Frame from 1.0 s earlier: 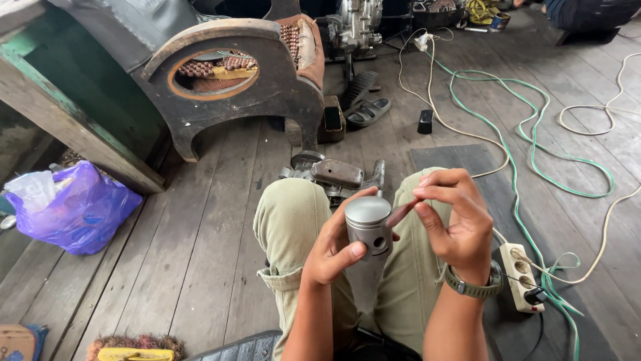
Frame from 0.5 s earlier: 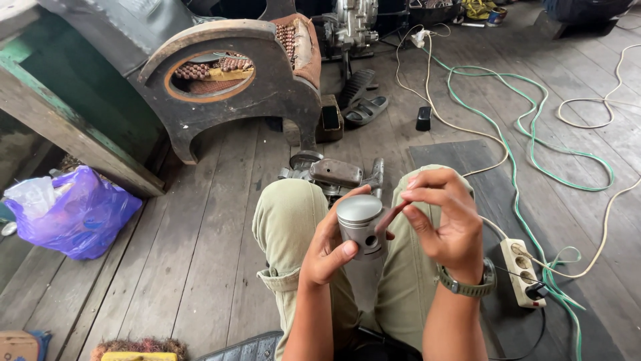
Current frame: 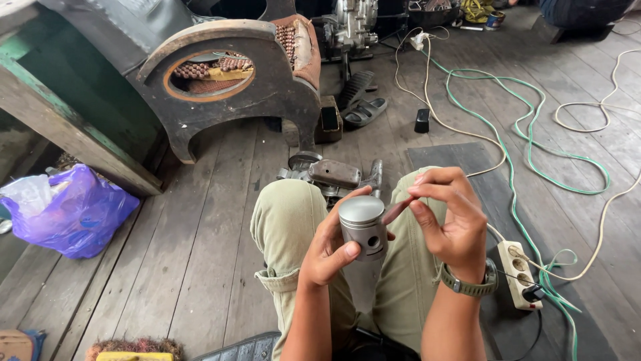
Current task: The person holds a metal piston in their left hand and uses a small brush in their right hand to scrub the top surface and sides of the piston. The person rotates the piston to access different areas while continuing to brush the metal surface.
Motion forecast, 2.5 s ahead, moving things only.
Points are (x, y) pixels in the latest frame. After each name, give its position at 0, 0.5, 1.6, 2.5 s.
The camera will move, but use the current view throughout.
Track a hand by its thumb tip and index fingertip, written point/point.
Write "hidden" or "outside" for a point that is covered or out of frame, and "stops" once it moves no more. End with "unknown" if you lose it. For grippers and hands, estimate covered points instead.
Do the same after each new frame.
left hand: (362, 258)/(371, 192) (359, 256)/(370, 191) (357, 257)/(369, 190) (350, 249)/(364, 194)

